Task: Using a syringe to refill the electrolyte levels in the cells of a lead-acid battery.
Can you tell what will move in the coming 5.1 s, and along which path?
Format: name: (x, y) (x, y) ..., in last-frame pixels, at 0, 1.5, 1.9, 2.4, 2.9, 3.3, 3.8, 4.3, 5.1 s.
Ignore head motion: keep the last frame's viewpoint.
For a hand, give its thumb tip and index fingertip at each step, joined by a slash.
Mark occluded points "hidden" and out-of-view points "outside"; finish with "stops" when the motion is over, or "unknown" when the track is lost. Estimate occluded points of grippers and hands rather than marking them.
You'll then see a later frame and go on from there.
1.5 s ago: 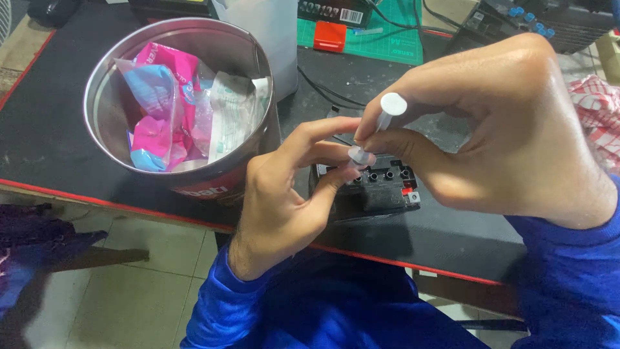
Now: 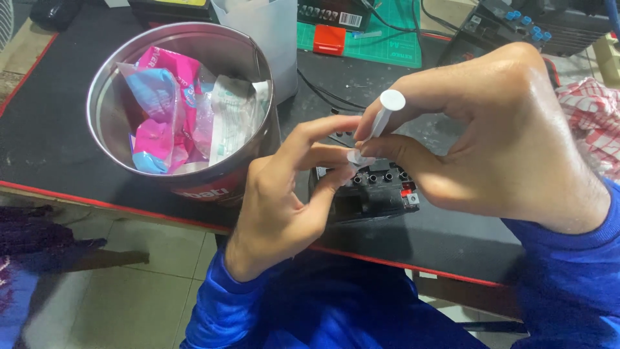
left hand: (347, 172)/(350, 122) (362, 171)/(346, 124) (360, 172)/(347, 117) (350, 172)/(349, 118) (368, 177)/(345, 123) (353, 176)/(348, 121) (356, 172)/(348, 124) (354, 175)/(346, 116) (352, 167)/(345, 122)
right hand: (359, 130)/(364, 144) (357, 137)/(366, 148) (359, 137)/(368, 148) (361, 136)/(366, 146) (352, 141)/(369, 147) (354, 136)/(369, 144) (355, 137)/(367, 147) (365, 136)/(370, 146) (367, 133)/(366, 146)

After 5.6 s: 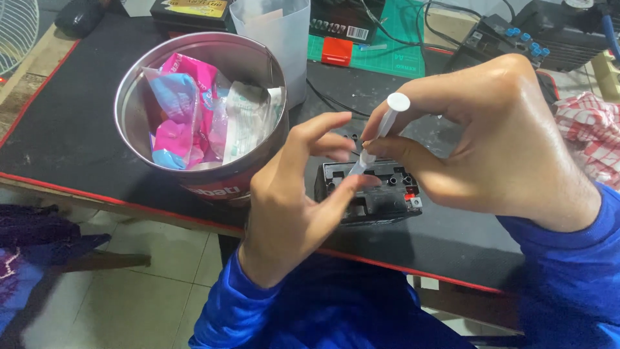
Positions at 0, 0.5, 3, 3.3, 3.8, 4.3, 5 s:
clear plastic syringe with white plunger: (378, 139) (374, 146) (269, 54) (205, 48) (147, 38) (207, 78) (208, 102)
left hand: (368, 172)/(342, 120) (277, 187)/(114, 122) (273, 182)/(130, 133) (277, 186)/(136, 138) (195, 171)/(134, 128) (212, 88)/(227, 80) (231, 99)/(234, 90)
right hand: (374, 135)/(374, 144) (369, 147)/(373, 153) outside/(373, 10) (188, 16)/(270, 41) outside/(205, 100) (97, 58)/(227, 137) (168, 79)/(254, 148)

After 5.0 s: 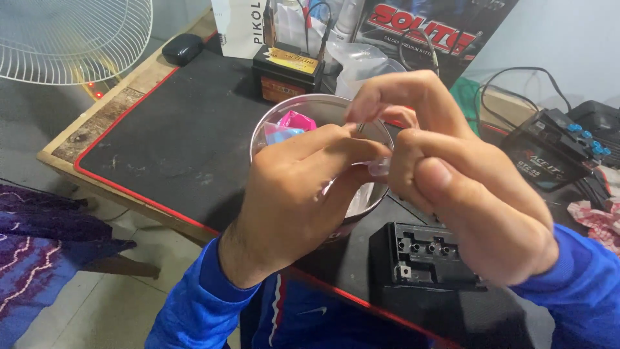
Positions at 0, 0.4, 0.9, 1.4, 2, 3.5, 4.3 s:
clear plastic syringe with white plunger: (381, 168) (384, 172) (387, 176) (398, 182) hidden (401, 178) (407, 190)
left hand: (377, 162)/(383, 156) (378, 164)/(384, 163) (382, 168)/(385, 162) (388, 174)/(391, 167) (376, 165)/(378, 180) (391, 173)/(393, 171) (398, 180)/(397, 179)
right hand: (430, 168)/(427, 217) (412, 164)/(400, 210) (440, 169)/(421, 217) (465, 179)/(450, 238) (395, 167)/(384, 210) (486, 168)/(462, 213) (471, 154)/(450, 111)

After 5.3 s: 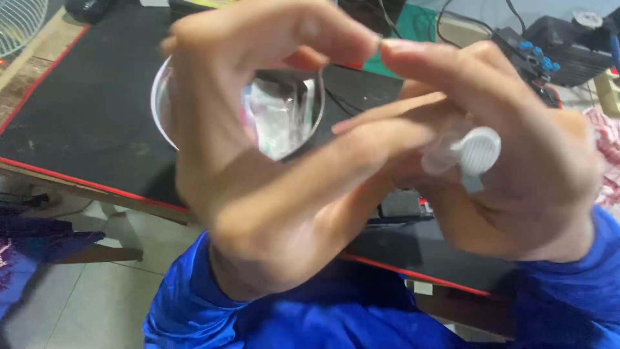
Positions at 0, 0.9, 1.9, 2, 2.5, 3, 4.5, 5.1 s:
clear plastic syringe with white plunger: (450, 153) (429, 138) hidden hidden (411, 154) hidden (417, 157) hidden
left hand: (428, 119)/(428, 100) (452, 139)/(450, 108) (432, 142)/(425, 141) (430, 143)/(420, 144) (421, 141)/(426, 139) (407, 103)/(427, 143) (424, 139)/(421, 142) (434, 93)/(471, 127)
right hand: (410, 142)/(402, 54) (430, 160)/(407, 142) (406, 170)/(392, 162) (410, 163)/(391, 150) (395, 151)/(416, 162) (417, 155)/(436, 165) (406, 163)/(397, 166) (421, 156)/(431, 173)

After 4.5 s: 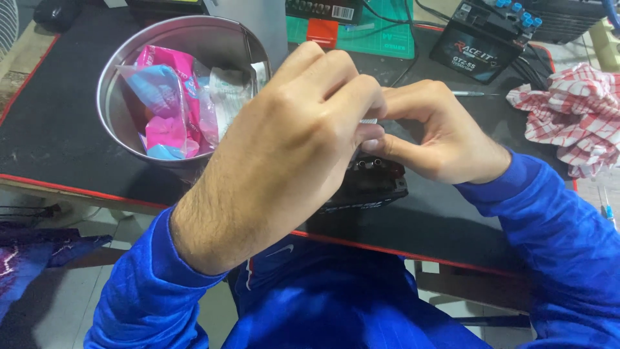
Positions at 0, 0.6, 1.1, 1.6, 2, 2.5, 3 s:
clear plastic syringe with white plunger: (368, 134) hidden hidden hidden (366, 118) (367, 123) (365, 128)
left hand: (369, 114)/(363, 118) (359, 64)/(391, 95) (376, 70)/(405, 75) (388, 80)/(398, 88) (379, 105)/(386, 105) (369, 116)/(370, 105) (367, 103)/(367, 107)
right hand: (360, 142)/(357, 145) (383, 133)/(395, 150) (361, 136)/(368, 149) (361, 141)/(380, 141) (359, 142)/(367, 145) (357, 142)/(366, 146) (375, 136)/(332, 122)

